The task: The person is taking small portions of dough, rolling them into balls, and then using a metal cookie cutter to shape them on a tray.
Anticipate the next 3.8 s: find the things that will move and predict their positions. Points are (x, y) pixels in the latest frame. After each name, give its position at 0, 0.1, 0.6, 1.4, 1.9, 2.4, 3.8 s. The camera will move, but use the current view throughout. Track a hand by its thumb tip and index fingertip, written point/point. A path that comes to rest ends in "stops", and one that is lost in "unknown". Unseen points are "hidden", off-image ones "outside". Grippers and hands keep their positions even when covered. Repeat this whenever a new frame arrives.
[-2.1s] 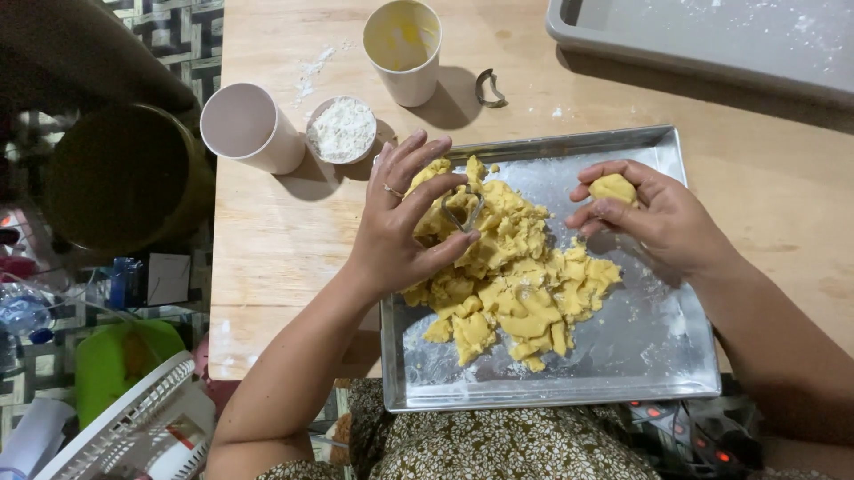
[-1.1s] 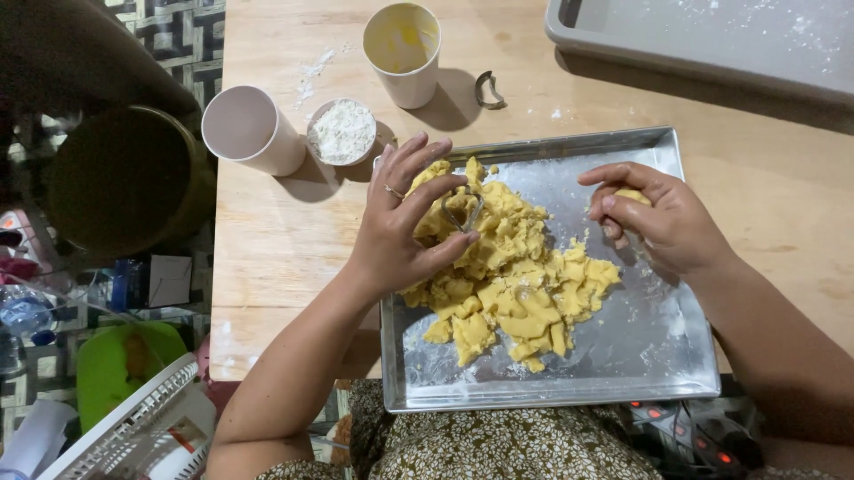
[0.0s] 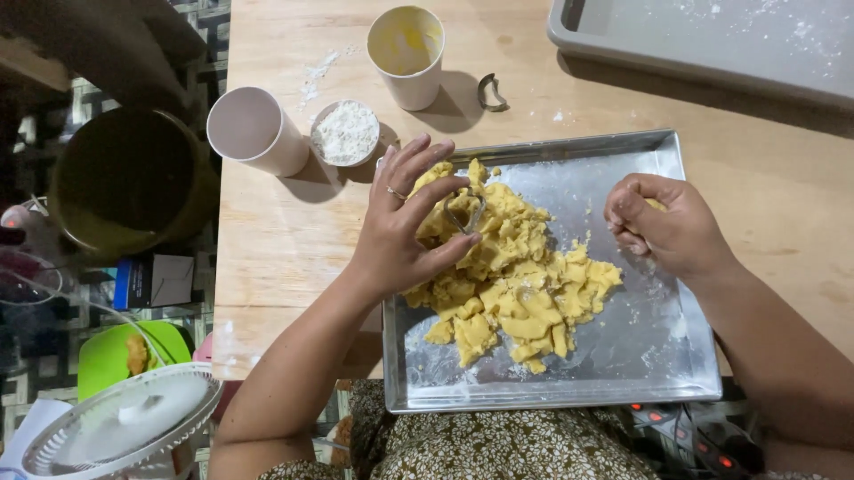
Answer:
small yellow dough ball: (653, 205) (653, 204) (630, 206) (626, 205) (633, 206) (618, 201) (631, 210)
right hand: (614, 192)/(614, 224) (617, 188)/(613, 225) (593, 213)/(585, 210) (595, 211)/(582, 204) (612, 200)/(590, 181) (627, 183)/(597, 166) (604, 208)/(584, 195)

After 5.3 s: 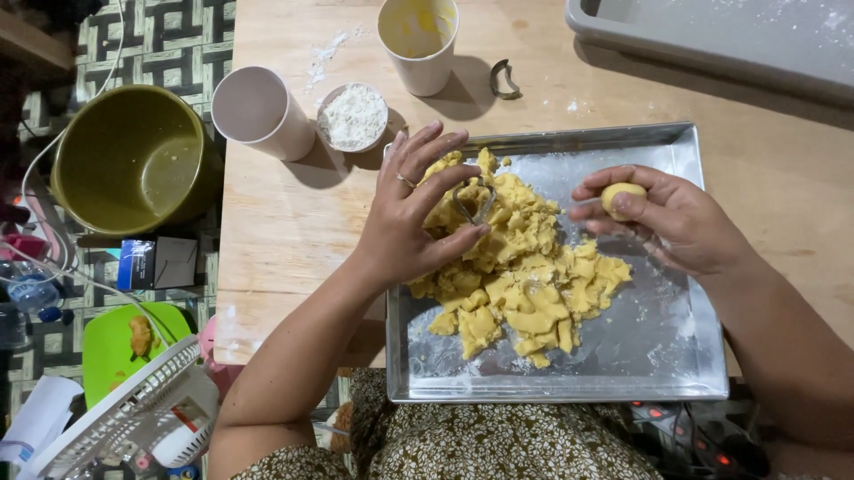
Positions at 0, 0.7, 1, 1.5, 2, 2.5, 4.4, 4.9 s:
small yellow dough ball: (622, 200) (623, 195) (624, 189) (629, 177) (629, 181) (634, 184) (588, 175) (588, 175)
heart-shaped metal cookie cutter: (472, 201) (474, 201) (474, 201) (473, 200) (473, 201) (474, 201) (553, 197) (552, 198)
right hand: (610, 203)/(587, 188) (639, 171)/(599, 178) (617, 196)/(596, 174) (622, 189)/(604, 165) (612, 201)/(600, 166) (611, 202)/(604, 177) (562, 203)/(562, 161) (561, 202)/(562, 161)

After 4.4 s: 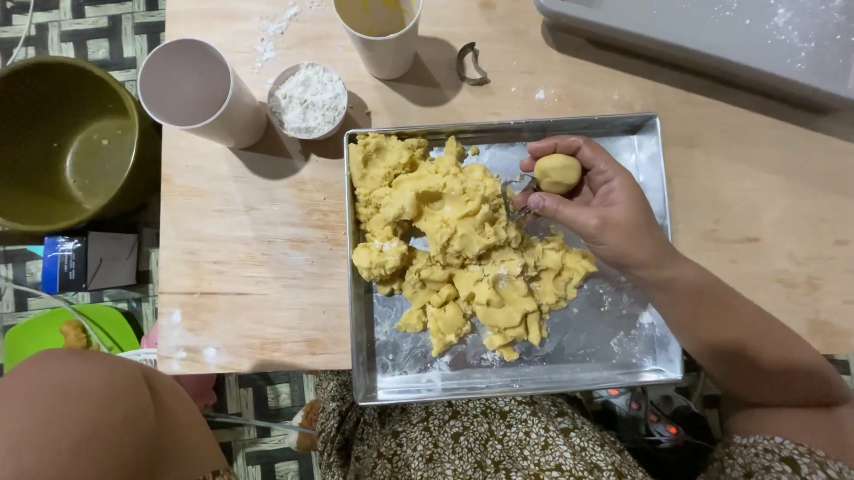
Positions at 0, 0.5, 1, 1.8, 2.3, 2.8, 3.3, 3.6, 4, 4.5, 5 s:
small yellow dough ball: (556, 172) (556, 172) (560, 184) (549, 199) (538, 200) (538, 199) (546, 200) (554, 192) (551, 184) (555, 187) (558, 169)
heart-shaped metal cookie cutter: (522, 195) (521, 195) (523, 208) (513, 234) (506, 238) (482, 214) stops
right hand: (531, 200)/(531, 157) (530, 200)/(531, 157) (534, 212)/(531, 169) (527, 233)/(521, 182) (532, 215)/(508, 186) (530, 216)/(509, 186) (533, 211)/(514, 191) (547, 189)/(522, 178) (537, 201)/(521, 171) (533, 208)/(524, 181) (550, 184)/(533, 153)

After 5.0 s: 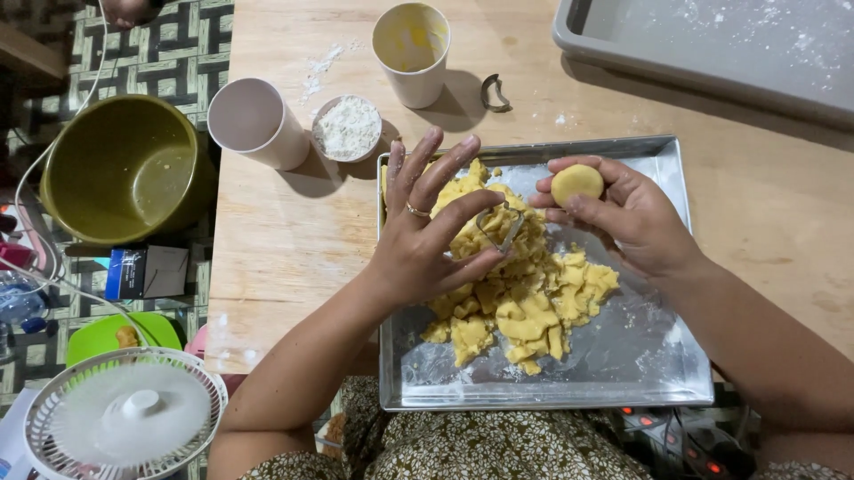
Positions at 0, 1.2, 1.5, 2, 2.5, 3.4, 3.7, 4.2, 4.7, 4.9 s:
small yellow dough ball: (576, 185) (574, 189) (570, 190) (576, 184) (592, 173) (573, 185) (576, 191) (577, 200) (571, 177) (573, 178)
right hand: (568, 199)/(553, 171) (560, 202)/(549, 165) (562, 202)/(556, 165) (571, 204)/(563, 170) (591, 166)/(570, 163) (564, 198)/(554, 168) (562, 202)/(552, 174) (569, 194)/(554, 186) (580, 178)/(557, 156) (575, 182)/(556, 156)

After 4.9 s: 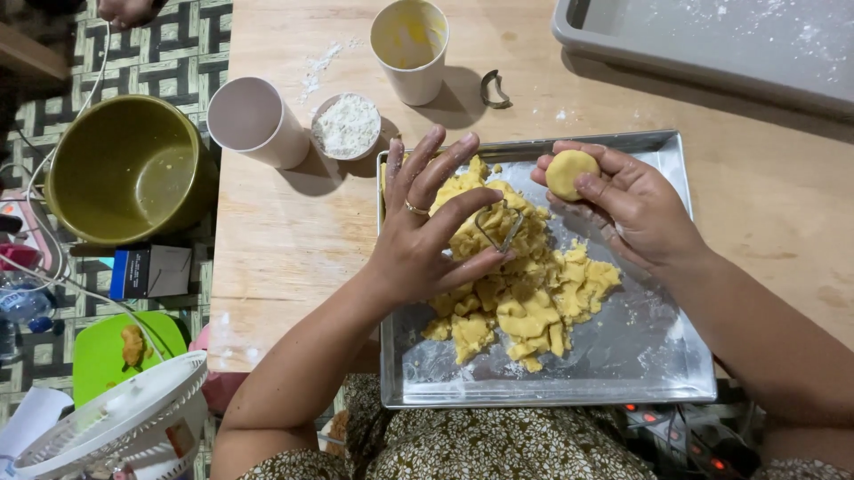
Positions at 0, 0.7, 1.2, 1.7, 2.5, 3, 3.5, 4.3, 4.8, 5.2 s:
small yellow dough ball: (572, 175) (577, 185) (584, 191) (579, 179) (570, 173) (568, 170) (569, 180) (582, 200) (567, 178) (637, 153)
heart-shaped metal cookie cutter: (499, 225) (499, 224) (499, 226) (499, 226) (500, 226) (501, 227) (502, 228) (501, 229) (500, 228) (524, 221)
left hand: (511, 245)/(496, 202) (511, 247)/(496, 204) (513, 248)/(496, 204) (511, 247)/(496, 204) (508, 248)/(494, 202) (512, 247)/(496, 202) (513, 248)/(496, 202) (512, 249)/(497, 203) (510, 248)/(497, 206) (531, 244)/(525, 193)
right hand: (575, 178)/(555, 153) (559, 205)/(551, 168) (568, 194)/(559, 175) (593, 165)/(562, 157) (565, 195)/(555, 148) (570, 192)/(556, 143) (567, 194)/(551, 158) (569, 198)/(558, 183) (575, 177)/(551, 155) (645, 156)/(627, 131)

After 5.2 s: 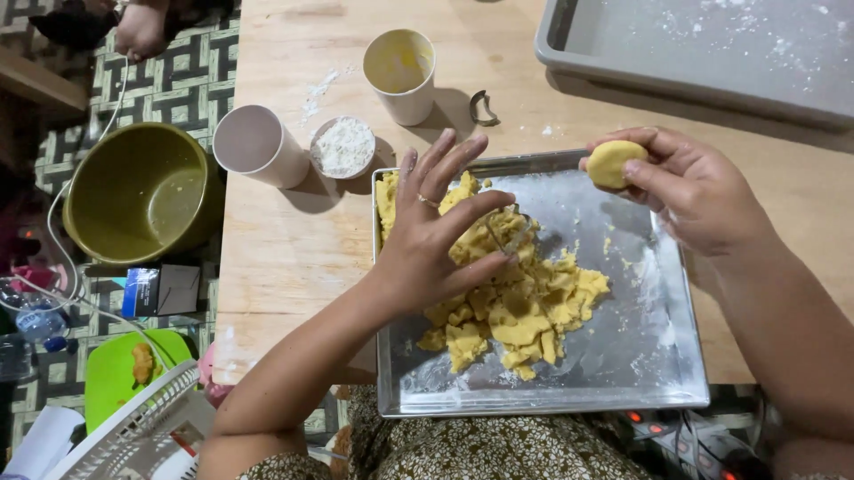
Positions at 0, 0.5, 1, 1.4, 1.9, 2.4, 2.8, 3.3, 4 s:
small yellow dough ball: (617, 164) (584, 206) (583, 202) (601, 186) (591, 195) stops
heart-shaped metal cookie cutter: (508, 231) (599, 208) (591, 203) (607, 193) (596, 200) (599, 190) stops
left hand: (516, 253)/(508, 205) (587, 238)/(614, 176) (580, 233)/(602, 176) (574, 240)/(591, 156) (442, 221)/(428, 171) (416, 209)/(398, 170) stops
right hand: (624, 167)/(606, 144) (635, 174)/(584, 173) (629, 181)/(577, 172) (608, 194)/(589, 160) (601, 195)/(582, 180) (617, 185)/(610, 158) (607, 199)/(596, 176) (605, 197)/(600, 177) (598, 198)/(597, 177)

